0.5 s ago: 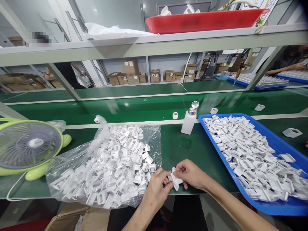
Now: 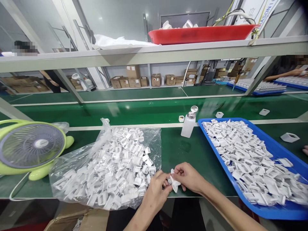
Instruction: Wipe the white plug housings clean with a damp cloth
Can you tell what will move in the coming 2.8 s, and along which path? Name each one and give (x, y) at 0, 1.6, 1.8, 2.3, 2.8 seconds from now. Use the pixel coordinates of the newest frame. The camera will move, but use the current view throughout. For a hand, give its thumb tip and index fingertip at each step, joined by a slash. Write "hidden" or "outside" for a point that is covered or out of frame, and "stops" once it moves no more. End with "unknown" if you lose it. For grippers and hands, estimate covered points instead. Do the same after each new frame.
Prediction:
white plug housing: (170, 181) hidden (187, 171) (186, 170) (190, 177)
white cleaning cloth: (176, 183) (207, 184) (209, 186) (206, 185) (197, 174)
left hand: (171, 186)/(175, 180) (182, 166)/(184, 164) (178, 166)/(183, 163) (182, 176)/(187, 166) (191, 181)/(196, 177)
right hand: (169, 174)/(176, 181) (207, 177)/(207, 184) (210, 181)/(210, 187) (209, 180)/(205, 180) (200, 182)/(191, 183)

